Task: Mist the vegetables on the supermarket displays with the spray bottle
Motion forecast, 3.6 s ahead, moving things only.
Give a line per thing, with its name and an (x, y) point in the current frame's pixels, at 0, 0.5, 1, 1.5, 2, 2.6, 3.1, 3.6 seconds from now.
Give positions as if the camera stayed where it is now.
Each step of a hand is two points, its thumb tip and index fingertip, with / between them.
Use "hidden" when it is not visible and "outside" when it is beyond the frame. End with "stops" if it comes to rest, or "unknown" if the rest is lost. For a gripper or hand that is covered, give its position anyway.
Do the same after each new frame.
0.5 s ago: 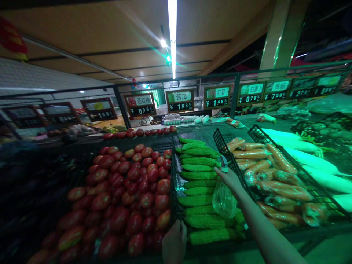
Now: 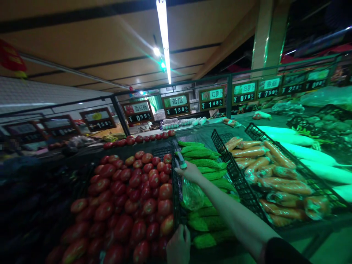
clear plastic spray bottle: (190, 187) (209, 179) (183, 172) (198, 206) (222, 258) outside outside (343, 239)
left hand: (182, 229)/(185, 232) (182, 228)/(184, 231) (182, 229)/(185, 232) (185, 234)/(187, 232) (183, 231)/(186, 234) (183, 227)/(183, 232) (224, 210)/(224, 219) unknown
right hand: (175, 169)/(179, 168) (198, 160)/(201, 161) (173, 155)/(175, 158) unknown

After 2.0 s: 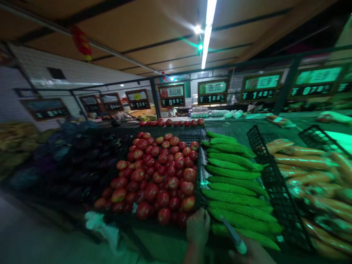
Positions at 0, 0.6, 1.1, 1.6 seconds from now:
clear plastic spray bottle: (243, 253) outside outside outside
left hand: (203, 213)/(205, 217) (203, 210)/(202, 214) (252, 211)/(249, 220) unknown
right hand: (231, 253)/(224, 236) outside/(298, 256) outside outside

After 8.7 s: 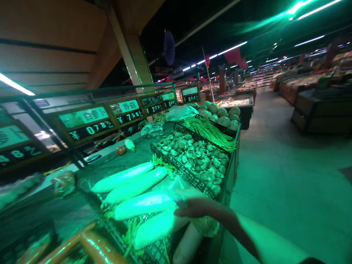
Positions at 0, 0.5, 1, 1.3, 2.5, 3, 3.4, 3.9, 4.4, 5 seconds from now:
clear plastic spray bottle: hidden (238, 238) (242, 222) (244, 211) (260, 177) (222, 189) (235, 158) (217, 168) (226, 154) (222, 153)

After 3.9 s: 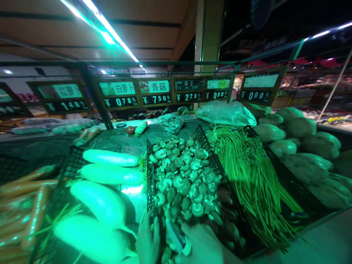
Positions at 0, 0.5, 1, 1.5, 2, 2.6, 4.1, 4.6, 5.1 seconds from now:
clear plastic spray bottle: (187, 251) (227, 248) (221, 235) (188, 236) (191, 218) (179, 232) hidden hidden hidden
left hand: (155, 218)/(152, 212) (156, 218)/(153, 211) (157, 219)/(154, 211) (157, 218)/(154, 211) (169, 224)/(162, 204) (172, 214)/(176, 204) unknown
right hand: (178, 262)/(181, 237) (207, 227)/(208, 220) (197, 206)/(200, 205) (165, 216)/(170, 206) (169, 215)/(166, 205) (194, 215)/(190, 200) (230, 222)/(227, 217) (302, 208)/(296, 200) (308, 192)/(300, 187)

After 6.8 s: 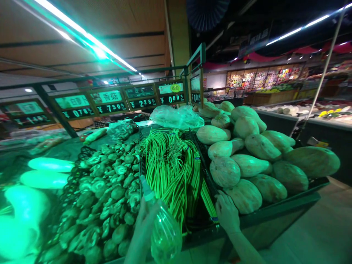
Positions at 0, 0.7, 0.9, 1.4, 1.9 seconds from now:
clear plastic spray bottle: (161, 226) (160, 200) (160, 186) (189, 184) (158, 158)
left hand: (162, 200)/(157, 193) (159, 177)/(153, 176) (160, 166)/(154, 167) (194, 162)/(188, 160) (157, 140)/(156, 143)

